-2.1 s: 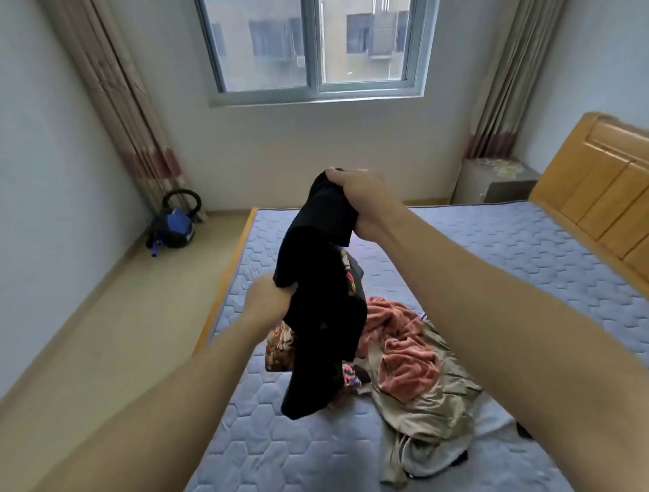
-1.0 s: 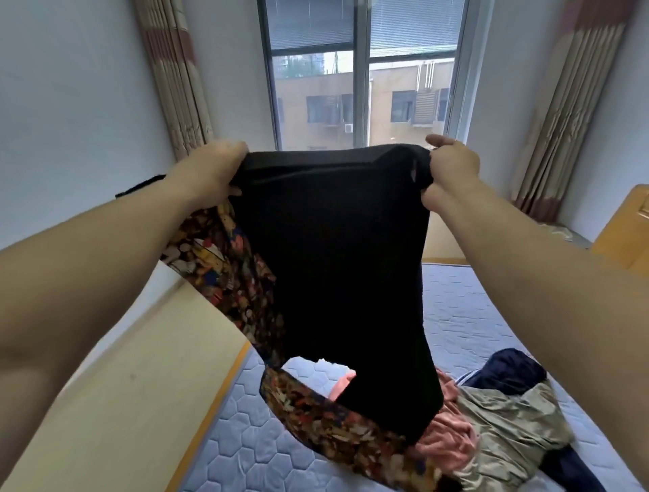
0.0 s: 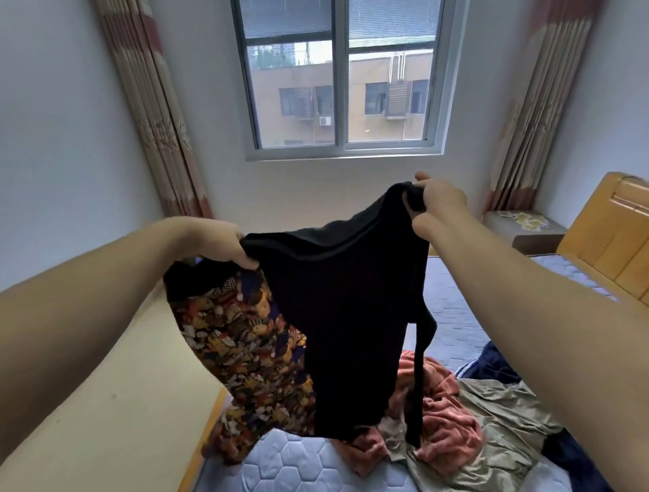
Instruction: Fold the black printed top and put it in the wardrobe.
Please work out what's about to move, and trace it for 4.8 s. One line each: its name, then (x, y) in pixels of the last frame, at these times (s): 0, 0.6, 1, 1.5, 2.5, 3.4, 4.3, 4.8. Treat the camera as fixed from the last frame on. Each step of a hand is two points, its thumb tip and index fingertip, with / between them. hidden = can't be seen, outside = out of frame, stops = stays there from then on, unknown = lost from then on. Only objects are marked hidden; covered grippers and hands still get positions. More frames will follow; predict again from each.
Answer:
black top with colorful bear print: (330, 320) (261, 353) (215, 383) (110, 414) (143, 384) (194, 330) (328, 199) (340, 197)
left hand: (257, 268)/(249, 268) (273, 263)/(267, 268) (261, 254)/(244, 266) (160, 287)/(153, 286) (175, 302)/(195, 303) (221, 278)/(225, 272) (350, 147)/(354, 142) (330, 186)/(334, 187)
right hand: (411, 194)/(411, 175) (286, 231)/(282, 218) (262, 274)/(274, 254) (143, 321)/(153, 310) (186, 344)/(198, 342) (199, 343)/(228, 347) (352, 167)/(363, 161) (337, 209)/(341, 205)

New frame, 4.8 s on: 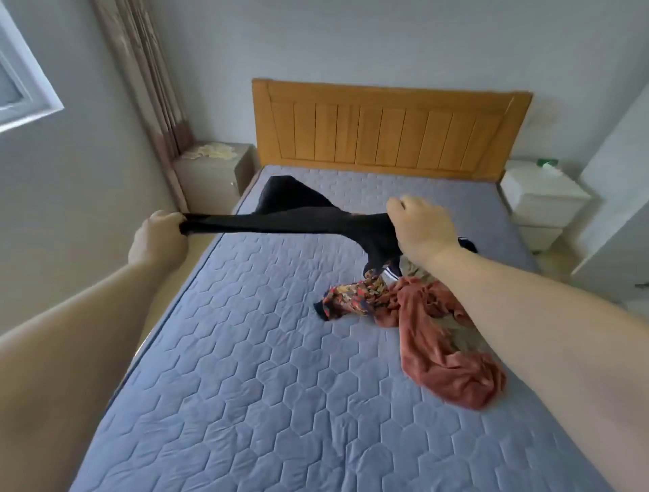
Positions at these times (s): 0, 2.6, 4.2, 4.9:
black top with colorful bear print: (319, 218) (264, 416) (233, 392) (262, 381)
left hand: (175, 235)/(182, 231) outside (145, 341)/(145, 346) (216, 317)/(220, 316)
right hand: (412, 223)/(401, 215) outside (154, 419)/(150, 421) (209, 361)/(210, 361)

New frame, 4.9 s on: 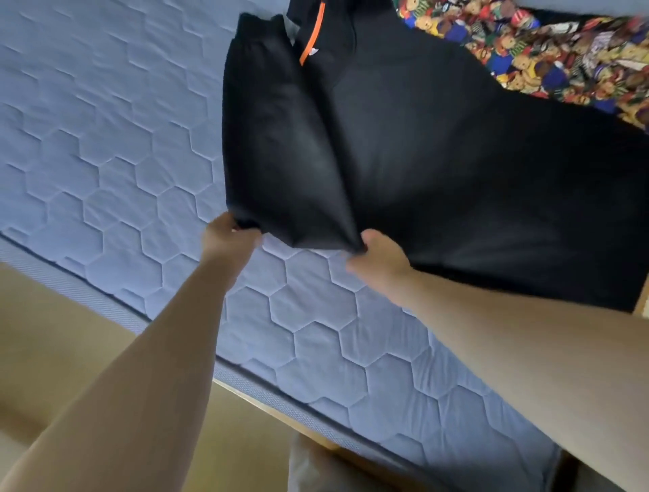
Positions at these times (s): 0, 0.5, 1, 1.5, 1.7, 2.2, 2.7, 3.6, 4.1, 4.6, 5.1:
black top with colorful bear print: (436, 152) (435, 144) (427, 142) (458, 106) (452, 161) (466, 179) (446, 179) (450, 146) (451, 136) (450, 110) (446, 123)
left hand: (257, 238)/(255, 231) (267, 208)/(256, 212) (247, 196)/(242, 194) (312, 73)/(312, 85) (335, 25)/(322, 20) (393, 102)/(379, 59) (408, 70)/(394, 42) (406, 73)/(386, 53) (405, 75)/(386, 55) (408, 66)/(383, 63) (403, 79)/(384, 59)
right hand: (355, 259)/(360, 255) (320, 235)/(322, 222) (291, 207)/(305, 205) (355, 64)/(345, 56) (405, 9)/outside (444, 79)/(447, 64) outside outside outside outside outside

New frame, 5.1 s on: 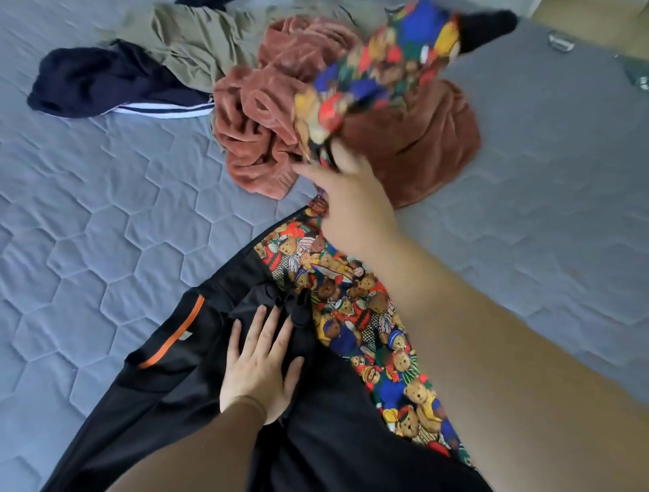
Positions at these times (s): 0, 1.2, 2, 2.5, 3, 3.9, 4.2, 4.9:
black top with colorful bear print: (340, 431) (342, 445) outside outside outside outside outside outside
left hand: (296, 356)/(283, 320) (293, 348)/(283, 311) (192, 294)/(232, 313) outside/(234, 490) outside outside outside outside/(122, 464)
right hand: (337, 211)/(299, 167) (301, 324)/(315, 326) (319, 404)/(281, 364) (227, 462)/(246, 464) outside outside outside (122, 440)/(188, 416)

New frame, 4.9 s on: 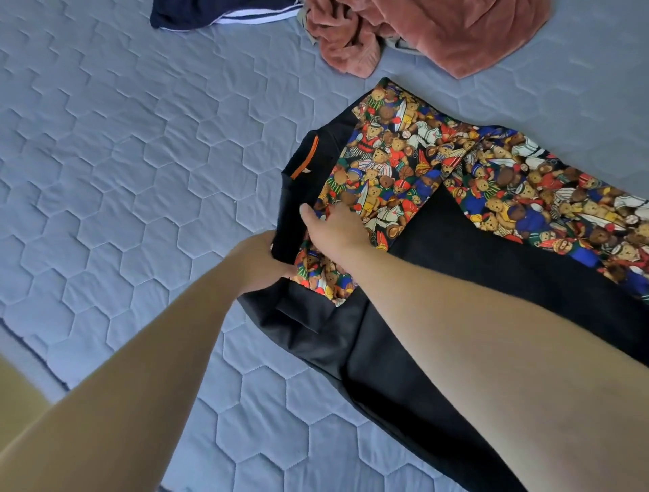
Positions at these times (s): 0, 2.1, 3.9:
black top with colorful bear print: (446, 254) (556, 320) (548, 313)
left hand: (301, 266)/(289, 243) outside/(626, 448) (369, 421)/(370, 431)
right hand: (303, 205)/(329, 213) outside/(645, 329) (527, 141)/(530, 129)

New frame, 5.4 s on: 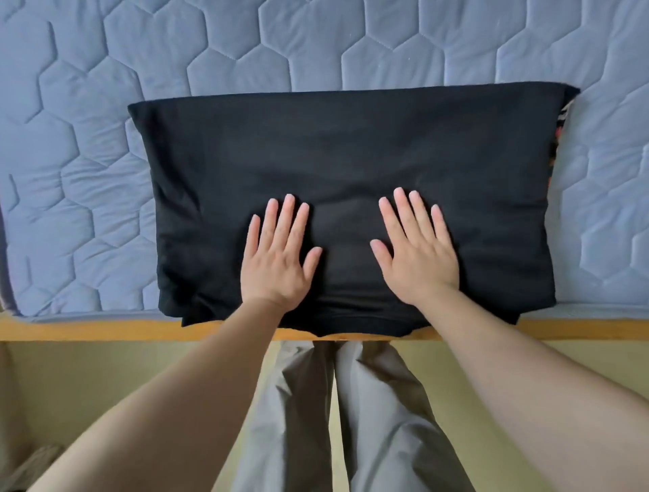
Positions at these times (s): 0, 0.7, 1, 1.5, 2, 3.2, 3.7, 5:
black top with colorful bear print: (353, 208) (355, 207) (354, 213) (359, 210) (357, 202) (436, 199) (379, 219) (384, 217)
left hand: (313, 249)/(298, 208) (237, 150)/(235, 89) (226, 130)/(232, 110) (292, 165)/(286, 116) (374, 241)/(356, 202) (277, 79)/(343, 114) (291, 122)/(269, 135) (385, 183)/(343, 143)
right hand: (379, 242)/(392, 201) (462, 136)/(457, 82) (472, 125)/(472, 119) (470, 133)/(519, 77) (497, 223)/(504, 225) (369, 322)/(406, 209) (285, 316)/(312, 258) (429, 291)/(455, 270)

